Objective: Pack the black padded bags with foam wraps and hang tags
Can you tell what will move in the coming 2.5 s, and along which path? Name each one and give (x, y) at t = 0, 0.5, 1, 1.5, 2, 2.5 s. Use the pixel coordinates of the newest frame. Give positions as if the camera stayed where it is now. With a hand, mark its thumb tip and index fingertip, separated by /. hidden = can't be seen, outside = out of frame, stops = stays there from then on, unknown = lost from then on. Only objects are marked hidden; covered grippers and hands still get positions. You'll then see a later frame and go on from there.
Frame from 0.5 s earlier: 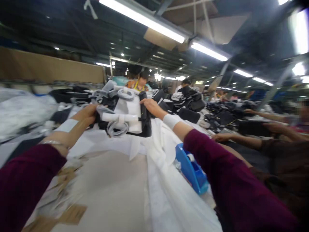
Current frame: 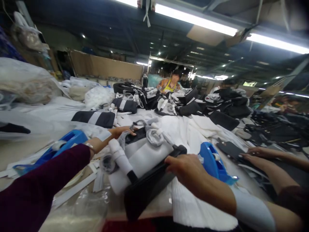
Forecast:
black padded bag with foam-wrapped handles: (145, 166) (140, 178) (147, 178) (145, 171) (146, 174) (145, 173)
left hand: (137, 130)/(137, 129) (141, 129)/(140, 132) (104, 168)/(103, 164) (127, 160)/(127, 155) (124, 158)/(126, 149) (130, 149)/(128, 144)
right hand: (170, 166)/(168, 168) (156, 175)/(158, 179) (176, 154)/(175, 150) (167, 155)/(163, 152) (165, 152)/(163, 149) (166, 154)/(164, 149)

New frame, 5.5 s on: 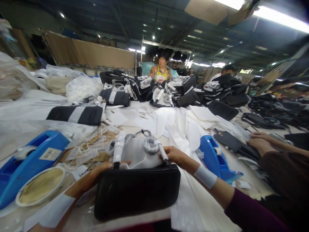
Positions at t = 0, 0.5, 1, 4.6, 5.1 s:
right hand: (163, 160)/(161, 159) (167, 168)/(165, 165) (168, 168)/(167, 163) unknown

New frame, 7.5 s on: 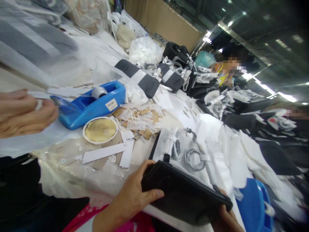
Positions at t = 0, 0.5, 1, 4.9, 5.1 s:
black padded bag with foam-wrapped handles: (184, 184) (183, 185) (183, 180) (171, 171) (171, 173)
narrow white strip: hidden hidden hidden outside (228, 187)
left hand: (162, 195)/(157, 167) (165, 184)/(156, 157) (168, 162)/(157, 151) (193, 174)/(190, 161) (190, 172)/(190, 162)
right hand: (220, 201)/(214, 188) (224, 205)/(218, 189) (220, 192)/(212, 184) outside (247, 206)/(238, 195)

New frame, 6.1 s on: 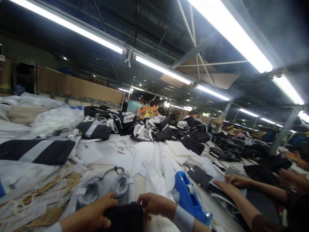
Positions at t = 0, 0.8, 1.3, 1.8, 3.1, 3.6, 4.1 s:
black padded bag with foam-wrapped handles: (113, 211) (105, 215) (101, 217) (103, 225) outside outside outside

